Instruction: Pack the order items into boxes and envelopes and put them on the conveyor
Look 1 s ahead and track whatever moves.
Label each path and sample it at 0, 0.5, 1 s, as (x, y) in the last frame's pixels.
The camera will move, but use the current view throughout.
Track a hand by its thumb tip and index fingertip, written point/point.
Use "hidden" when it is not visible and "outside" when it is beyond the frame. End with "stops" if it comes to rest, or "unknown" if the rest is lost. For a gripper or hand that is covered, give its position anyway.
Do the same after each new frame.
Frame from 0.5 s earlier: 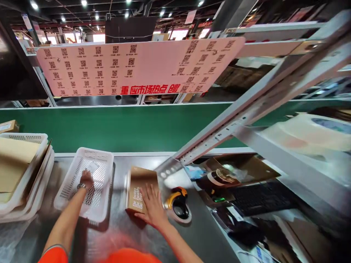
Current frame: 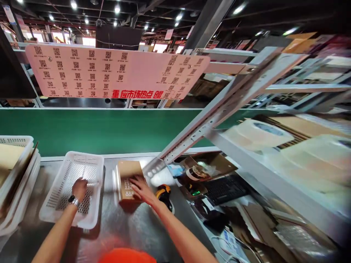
white shipping label: (83, 183) (134, 194) (140, 195)
left hand: (85, 185)/(89, 185) (126, 193)/(124, 186) (148, 203)/(144, 202)
right hand: (130, 187)/(128, 179) (139, 196)/(135, 199) (156, 212)/(150, 210)

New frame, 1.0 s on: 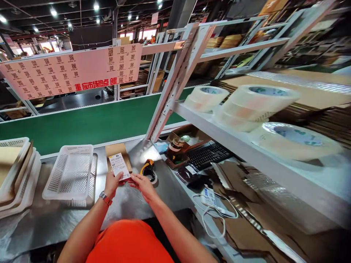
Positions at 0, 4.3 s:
right hand: (129, 175)/(128, 176) (150, 227)/(156, 213)

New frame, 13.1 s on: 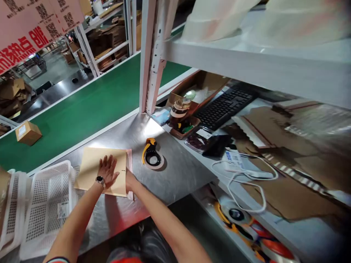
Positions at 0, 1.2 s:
right hand: (117, 178)/(116, 170) (119, 185)/(118, 178)

